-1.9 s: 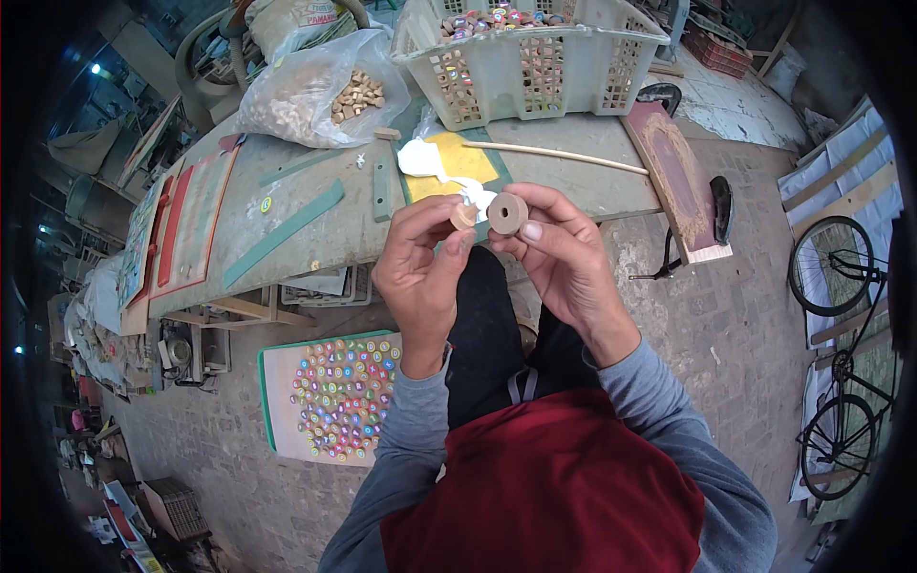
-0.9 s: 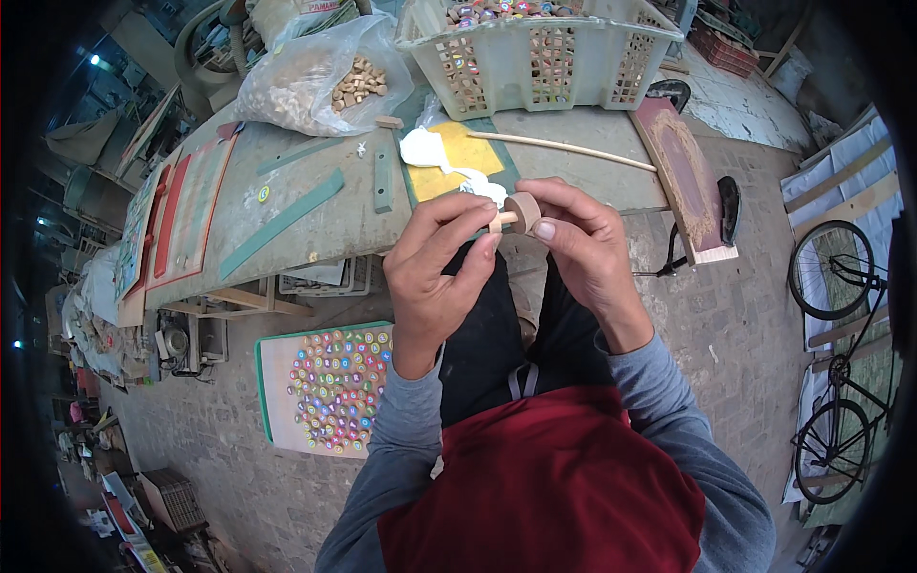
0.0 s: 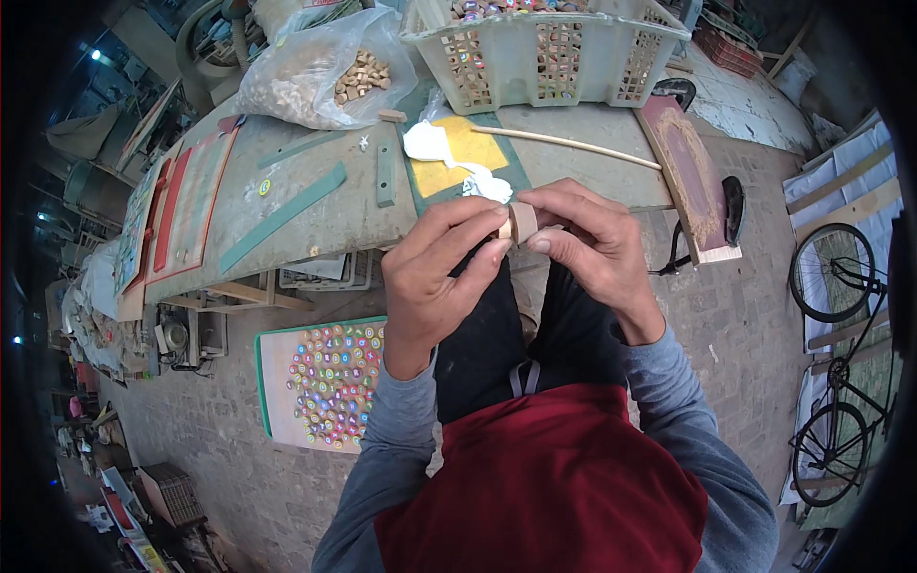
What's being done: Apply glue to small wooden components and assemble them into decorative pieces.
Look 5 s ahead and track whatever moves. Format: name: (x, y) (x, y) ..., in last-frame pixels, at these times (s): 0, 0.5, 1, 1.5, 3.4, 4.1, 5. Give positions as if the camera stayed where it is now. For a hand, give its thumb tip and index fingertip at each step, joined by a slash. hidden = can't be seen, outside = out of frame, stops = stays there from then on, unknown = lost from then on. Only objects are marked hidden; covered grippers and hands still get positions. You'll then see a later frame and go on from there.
small wooden peg: (506, 225) (498, 223) (491, 240) hidden hidden hidden hidden
round wooden disc with hole: (523, 222) (514, 222) (508, 239) (448, 307) hidden hidden hidden
left hand: (501, 243)/(499, 214) (491, 243)/(495, 211) outside (449, 316)/(430, 286) (298, 398)/(298, 402) (226, 327)/(227, 319) (327, 90)/(336, 82)
right hand: (533, 244)/(522, 201) (522, 234)/(510, 205) (511, 252)/(503, 222) (466, 320)/(434, 266) (634, 282)/(625, 263) (594, 277)/(591, 270) (585, 285)/(583, 275)

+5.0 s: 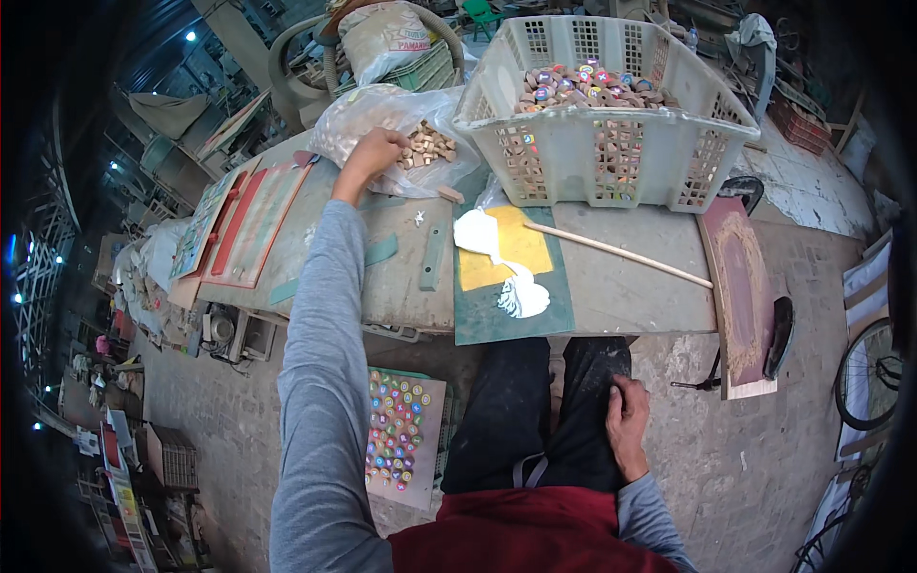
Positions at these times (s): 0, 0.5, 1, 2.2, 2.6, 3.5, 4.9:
small wooden peg: hidden hidden hidden hidden (398, 206) (435, 242) (500, 281)
left hand: (395, 151)/(406, 144) (405, 164)/(421, 138) (407, 166)/(415, 143) (430, 143)/(427, 138) (392, 210)/(397, 201) (433, 254)/(425, 229) (492, 289)/(496, 274)
right hand: (617, 391)/(616, 380) (614, 391)/(612, 383) (616, 391)/(614, 384) (616, 391)/(614, 383) (634, 381)/(632, 371) (602, 108)/(606, 104) (567, 69)/(566, 62)

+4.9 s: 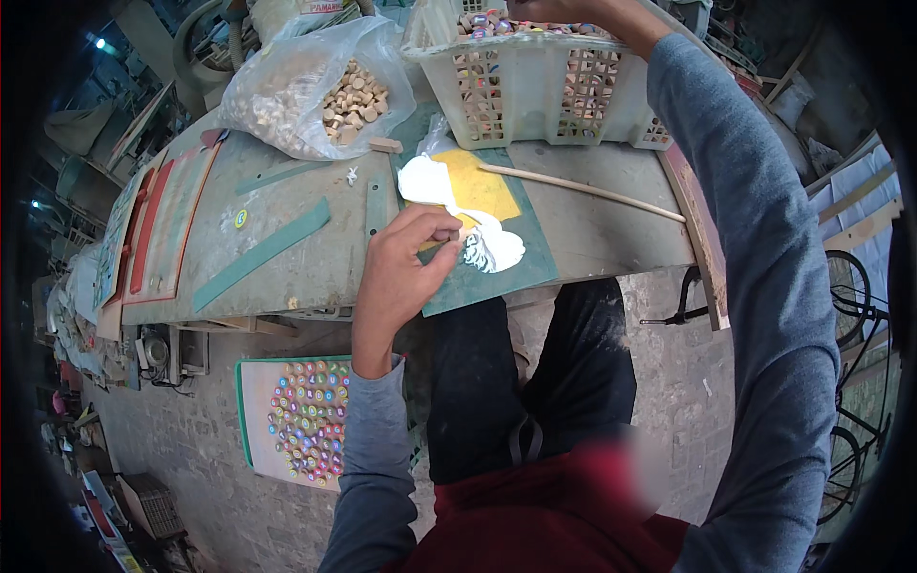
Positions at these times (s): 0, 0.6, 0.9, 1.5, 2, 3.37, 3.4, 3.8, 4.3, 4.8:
small wooden peg: (461, 233) (465, 229) (448, 213) (408, 209) (402, 209) (402, 215) (404, 213) (395, 213) (400, 216) (415, 205)
round wooden disc with hole: hidden hidden hidden (732, 75) (715, 231) (716, 254) (719, 240) (717, 256) (718, 256) (732, 264)
left hand: (452, 245)/(456, 226) (458, 244)/(460, 225) (445, 226)/(443, 210) (406, 219)/(401, 197) (394, 221)/(393, 201) (393, 227)/(392, 206) (395, 226)/(394, 205) (386, 225)/(385, 206) (390, 231)/(387, 209) (407, 220)/(405, 200)
right hand: (518, 5)/outside (515, 1)/outside outside (744, 84)/(730, 60) (718, 243)/(709, 221) (722, 253)/(715, 234) (722, 247)/(716, 228) (722, 268)/(713, 246) (721, 263)/(713, 244) (737, 271)/(728, 251)

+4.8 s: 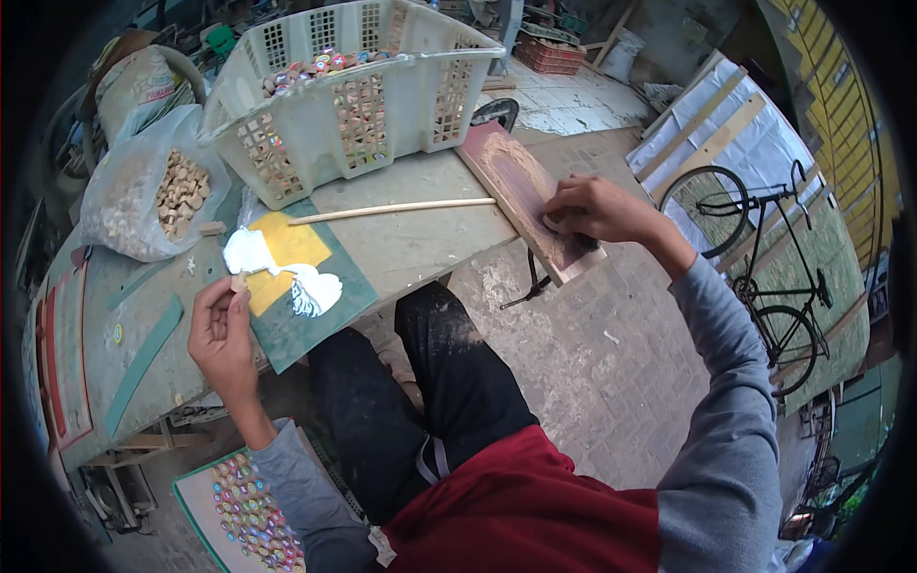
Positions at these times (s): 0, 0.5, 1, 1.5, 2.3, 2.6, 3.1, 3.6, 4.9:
small wooden peg: (239, 282) (343, 346) (386, 348) (400, 349) (408, 353) (408, 357) (405, 364) (398, 360) hidden
round wooden disc with hole: (555, 221) (477, 276) (410, 336) (419, 334) (425, 338) (423, 342) (419, 348) (414, 343) (284, 567)
left hand: (237, 299)/(230, 281) (343, 364)/(321, 343) (386, 366)/(363, 345) (395, 367)/(379, 350) (398, 372)/(391, 351) (398, 376)/(397, 357) (398, 375)/(397, 354) (403, 379)/(395, 347) (281, 564)/(281, 564)
right hand: (561, 225)/(546, 211) (506, 287)/(467, 248) (432, 352)/(405, 306) (442, 349)/(409, 307) (444, 354)/(414, 310) (438, 360)/(412, 311) (434, 371)/(411, 322) (427, 363)/(404, 319) (455, 278)/(451, 278)

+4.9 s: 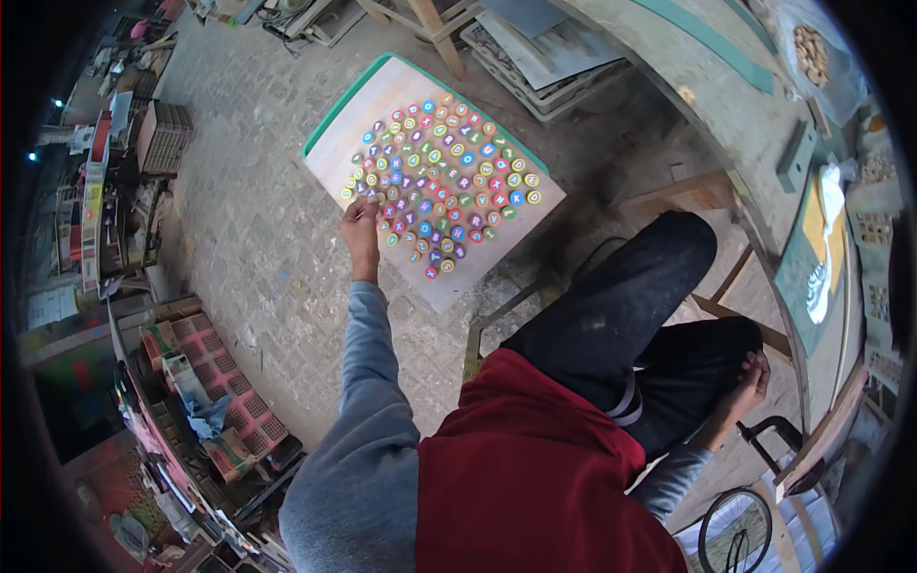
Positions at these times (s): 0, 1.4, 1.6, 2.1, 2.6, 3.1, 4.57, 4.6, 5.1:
small wooden peg: hidden hidden hidden hidden hidden (840, 78) (814, 252) (814, 252) (826, 221)
left hand: (373, 202)/(371, 201) (305, 176)/(314, 171) (316, 95)/(325, 87) (805, 48)/(801, 42) (790, 50)/(790, 47) unknown
right hand: (759, 358)/(756, 350) (765, 364)/(763, 353) (742, 332)/(750, 326) (735, 330)/(741, 326) (740, 336)/(742, 332) (741, 337)/(742, 332) (739, 341)/(743, 334) (739, 341)/(743, 334) (738, 375)/(743, 366)

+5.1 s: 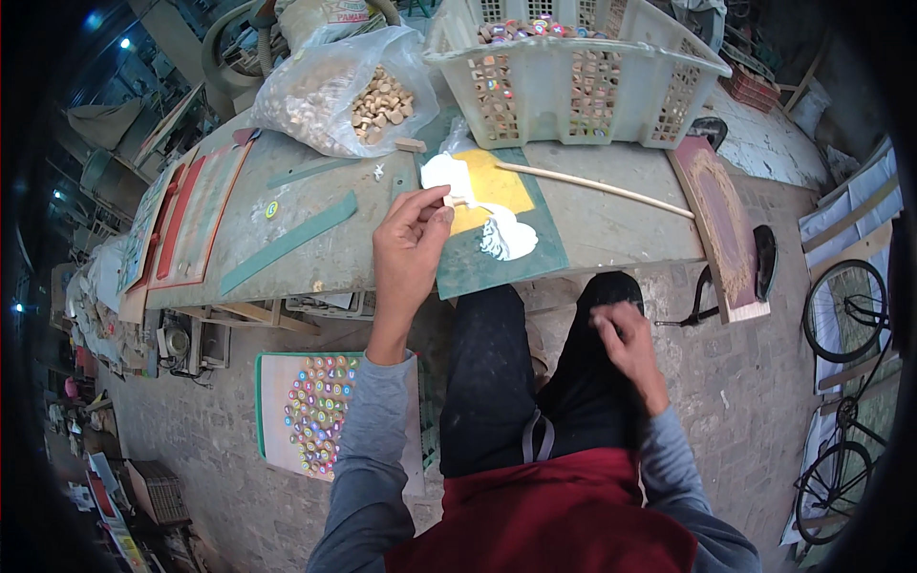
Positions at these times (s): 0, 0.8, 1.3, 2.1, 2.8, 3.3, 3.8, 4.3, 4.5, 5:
small wooden peg: (453, 201) (441, 206) (436, 210) (435, 209) (433, 208) (431, 204) (424, 206) (420, 207) (421, 207) (416, 213)
round wooden disc with hole: hidden hidden hidden hidden (546, 27) outside (676, 94) (722, 215) (722, 217) (722, 226)
left hand: (446, 215)/(445, 188) (439, 219)/(430, 197) (434, 224)/(426, 201) (434, 223)/(422, 201) (432, 223)/(423, 202) (428, 219)/(422, 200) (417, 218)/(412, 200) (414, 220)/(408, 199) (414, 218)/(410, 200) (408, 225)/(404, 206)
right hand: (602, 320)/(599, 311) (600, 59)/(601, 60) (602, 72)/(610, 83) (618, 79)/(617, 74) (549, 23)/(538, 31) outside (727, 188)/(739, 181) (737, 220)/(733, 204) (732, 227)/(720, 205) (733, 239)/(720, 215)

